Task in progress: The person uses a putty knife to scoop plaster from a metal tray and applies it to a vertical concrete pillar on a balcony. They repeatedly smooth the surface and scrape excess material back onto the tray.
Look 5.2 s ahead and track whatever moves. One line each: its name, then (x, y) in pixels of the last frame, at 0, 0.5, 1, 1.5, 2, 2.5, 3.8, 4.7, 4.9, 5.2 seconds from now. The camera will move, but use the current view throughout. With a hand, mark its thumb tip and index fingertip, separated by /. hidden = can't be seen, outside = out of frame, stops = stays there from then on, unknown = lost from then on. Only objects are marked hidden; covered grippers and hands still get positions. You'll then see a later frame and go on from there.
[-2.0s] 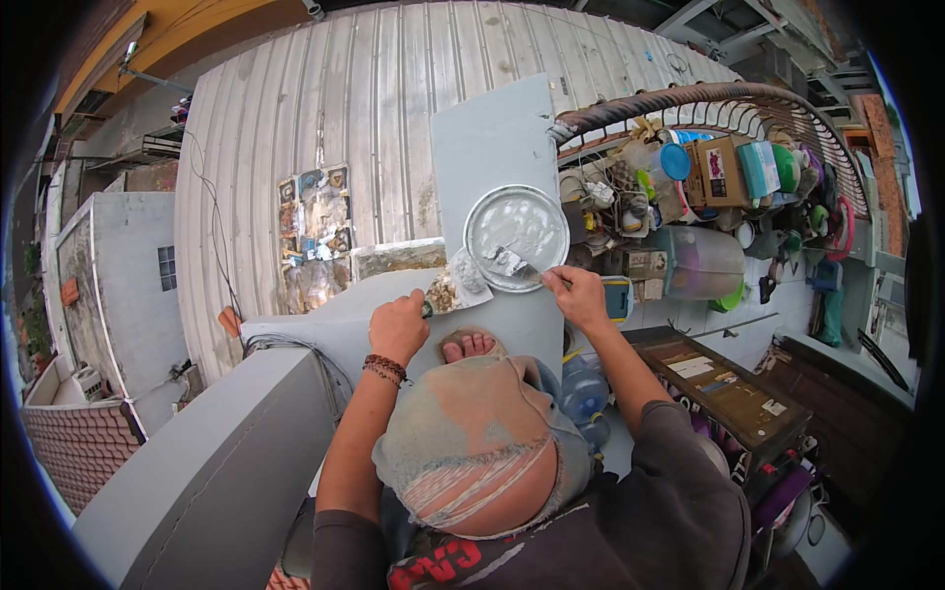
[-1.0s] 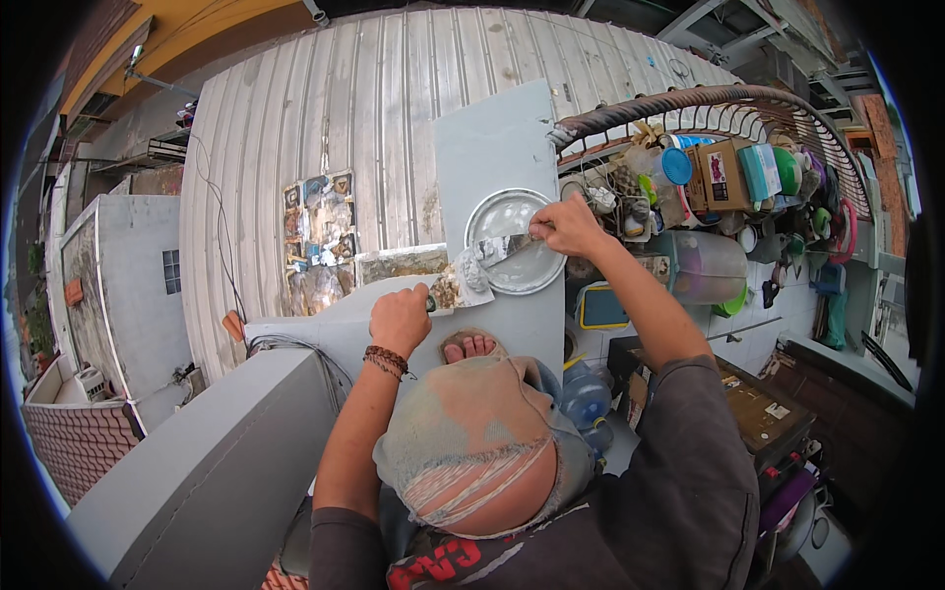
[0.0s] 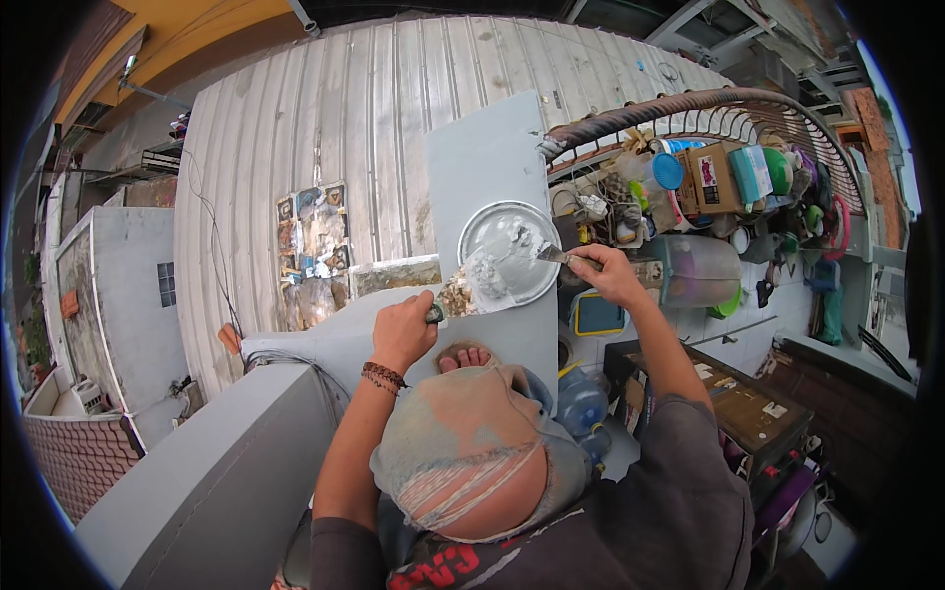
wide rusty scraper with green handle: (459, 295) (468, 287) (466, 279) (461, 269) (449, 277) (451, 278) (354, 305) (419, 300) (419, 304) (429, 295)
narrow putty knife with wooden handle: (557, 255) (549, 273) (554, 250) (553, 229) (588, 222) (570, 252) (542, 288) (526, 210) (528, 199) (538, 212)
left hand: (429, 320)/(424, 309) (438, 312)/(434, 300) (436, 305)/(432, 291) (426, 296)/(418, 289) (412, 301)/(404, 292) (419, 306)/(409, 292) (362, 337)/(349, 339) (412, 337)/(401, 333) (411, 337)/(400, 333) (417, 320)/(406, 315)
right hand: (571, 265)/(569, 257) (559, 282)/(552, 277) (568, 268)/(570, 247) (564, 244)/(573, 222) (596, 232)/(598, 215) (592, 266)/(576, 243) (559, 309)/(559, 295) (546, 201)/(539, 189) (549, 196)/(543, 180) (567, 237)/(561, 215)

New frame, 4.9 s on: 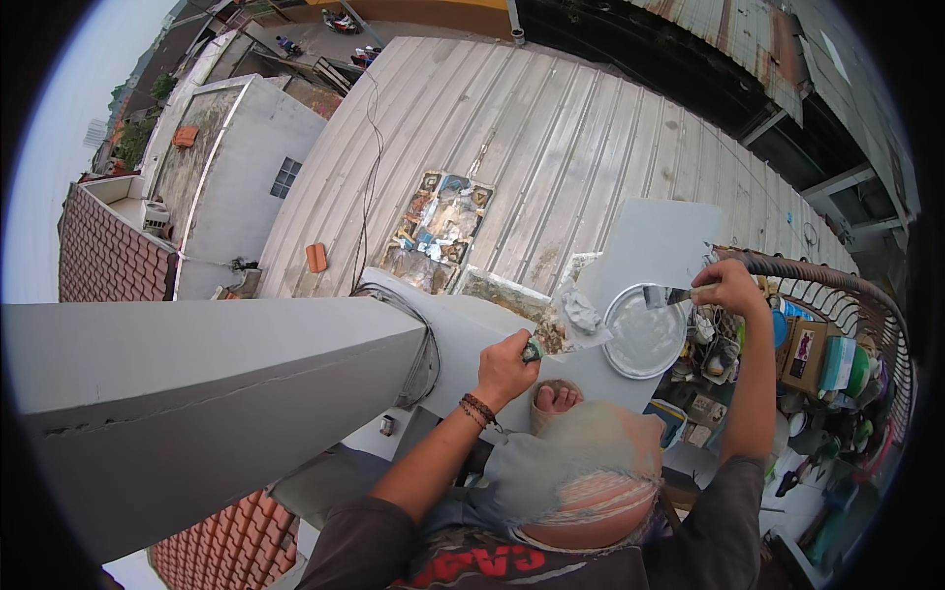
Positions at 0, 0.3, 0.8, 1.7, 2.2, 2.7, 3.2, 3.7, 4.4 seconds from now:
wide rusty scraper with green handle: (557, 330) (575, 329) (580, 321) (568, 315) (561, 312) (561, 317) (551, 319) stops
narrow putty knife with wooden handle: (681, 295) (693, 309) (677, 322) (683, 341) (650, 333) (644, 339) (647, 332) (639, 336) (642, 327)
left hand: (534, 353)/(527, 345) (552, 343)/(548, 334) (553, 333)/(553, 324) (547, 340)/(540, 330) (549, 341)/(538, 337) (547, 344)/(537, 341) (539, 346)/(529, 344) stops
right hand: (698, 301)/(698, 286) (705, 340)/(706, 321) (688, 356)/(698, 330) (697, 374)/(701, 358) (664, 362)/(659, 342) (669, 360)/(656, 345) (674, 346)/(658, 339) (665, 351)/(650, 342) (665, 344)/(650, 331)

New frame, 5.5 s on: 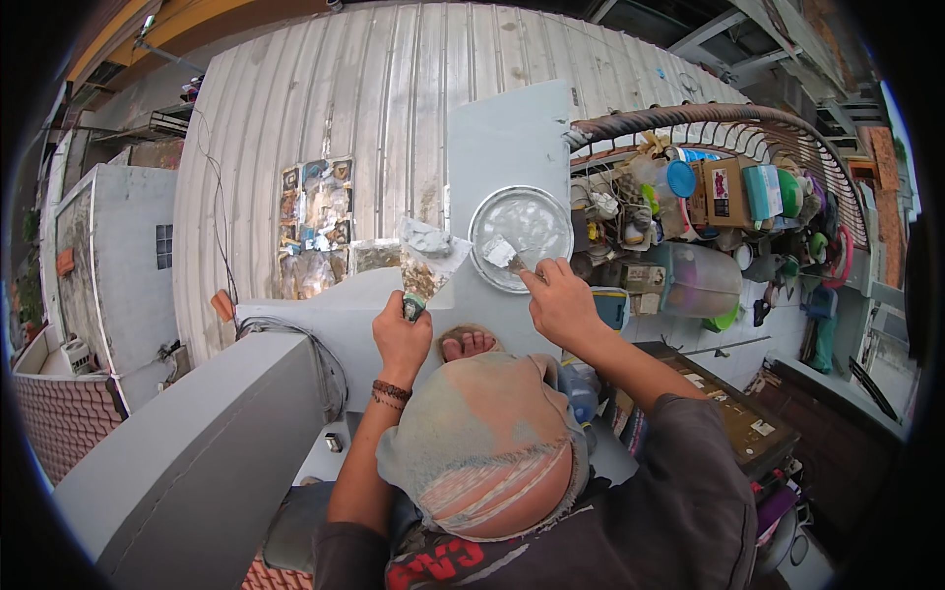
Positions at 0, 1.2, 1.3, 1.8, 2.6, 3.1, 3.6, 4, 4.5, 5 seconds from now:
wide rusty scraper with green handle: (422, 274) (432, 286) (430, 286) (429, 288) (447, 289) (445, 288) (437, 289) (427, 265) (384, 243) (348, 256)
narrow putty knife with wooden handle: (517, 265) (551, 278) (557, 249) (582, 249) (539, 263) (518, 242) (532, 232) (531, 233) (522, 211) (521, 195)
left hand: (420, 308)/(409, 309) (425, 321)/(413, 315) (424, 323)/(412, 320) (420, 322)/(408, 317) (421, 322)/(414, 311) (417, 318)/(413, 308) (411, 321)/(405, 311) (401, 292)/(393, 286) (357, 290)/(349, 285) (326, 300)/(316, 297)
right hand: (536, 299)/(524, 273) (564, 309)/(559, 281) (566, 283)/(564, 255) (606, 249)/(604, 249) (561, 259)/(559, 254) (536, 224)/(534, 216) (552, 214)/(551, 209) (578, 233)/(571, 206) (579, 231)/(589, 214) (591, 214)/(585, 198)

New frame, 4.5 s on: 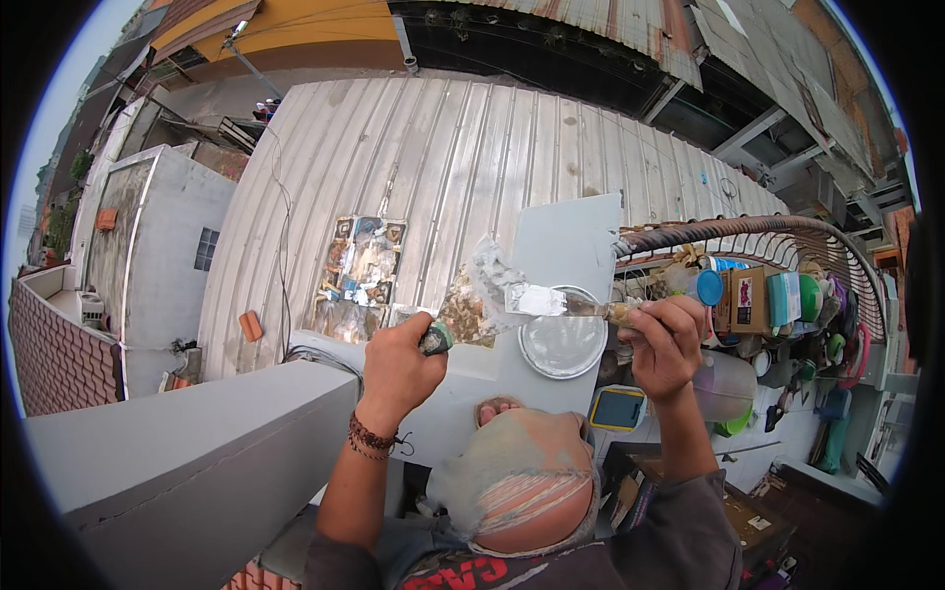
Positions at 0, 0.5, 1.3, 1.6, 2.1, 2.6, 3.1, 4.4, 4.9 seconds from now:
wide rusty scraper with green handle: (467, 311) (438, 315) (413, 316) (405, 319) (395, 326) (405, 334) (353, 390) hidden hidden
narrow putty knife with wooden handle: (583, 307) (586, 295) (579, 284) (549, 280) (558, 278) (550, 274) (373, 211) hidden hidden
left hand: (436, 344)/(429, 338) (411, 345)/(402, 341) (391, 350)/(380, 346) (387, 355)/(372, 353) (382, 365)/(364, 361) (384, 380)/(367, 371) (360, 441)/(346, 422) unknown
right hand: (621, 327)/(632, 315) (633, 315)/(632, 303) (633, 289)/(619, 284) (602, 309)/(601, 275) (599, 282)/(604, 267) (571, 297)/(575, 277) (399, 237)/(390, 241) (91, 350)/(99, 351) (102, 329)/(115, 315)

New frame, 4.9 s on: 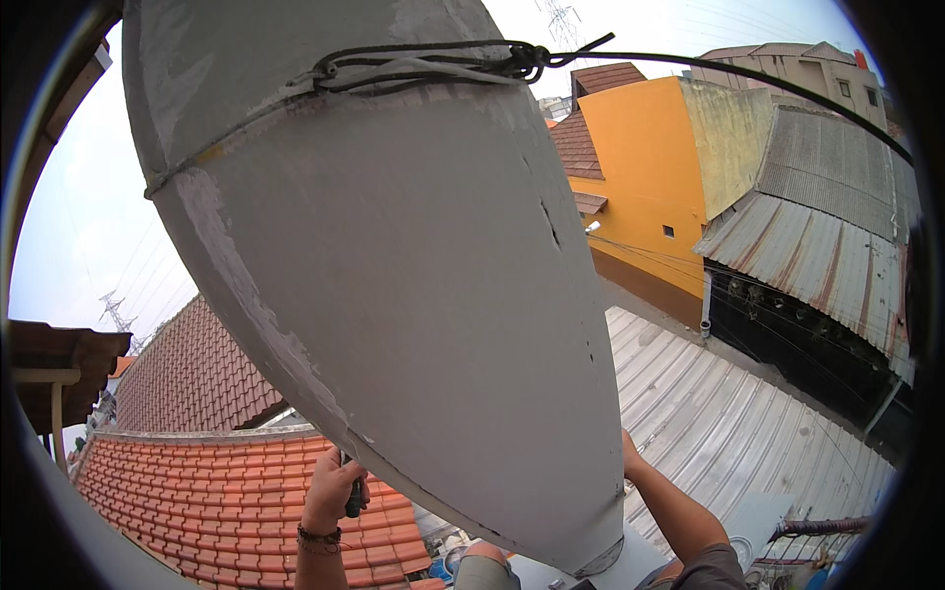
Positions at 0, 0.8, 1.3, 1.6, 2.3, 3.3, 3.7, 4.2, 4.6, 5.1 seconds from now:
wide rusty scraper with green handle: (351, 475) (279, 498) (373, 564) outside (624, 547) (673, 546) (676, 547) (674, 542) (676, 544) (669, 539)
narrow putty knife with wooden handle: hidden (617, 299) (606, 303) (619, 297) hidden outside outside outside stops
left hand: (368, 453)/(363, 463) (297, 499)/(301, 488) (339, 559)/(343, 551) outside (554, 579)/(551, 555) outside/(593, 583) outside outside/(595, 586) stops
right hand: (594, 433)/(593, 431) (588, 323)/(596, 332) (577, 323)/(594, 344) (586, 327)/(608, 346) unknown

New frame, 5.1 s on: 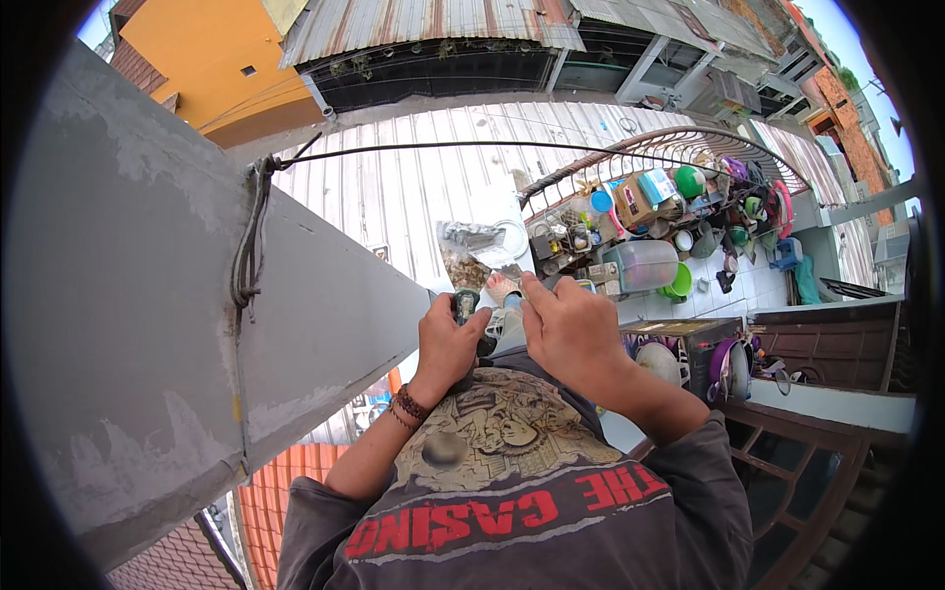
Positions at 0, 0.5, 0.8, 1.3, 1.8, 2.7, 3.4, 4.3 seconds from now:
wide rusty scraper with green handle: (467, 270) (465, 270) (465, 270) (464, 269) (453, 263) (453, 266) stops
narrow putty knife with wooden handle: (512, 273) (514, 274) (515, 270) (526, 254) (542, 280) (518, 294) (520, 282) (524, 272)
left hand: (486, 310)/(465, 314) (487, 310)/(469, 314) (487, 309)/(468, 314) (488, 310)/(461, 313) (474, 307)/(453, 306) (471, 312)/(450, 303) (475, 310)/(453, 303) (466, 313)/(446, 306)
right hand: (529, 306)/(529, 277) (533, 309)/(532, 280) (532, 306)/(530, 276) (553, 259)/(558, 247) (577, 283)/(564, 291) (548, 308)/(529, 317) (547, 292)/(528, 292) (552, 279)/(536, 281)

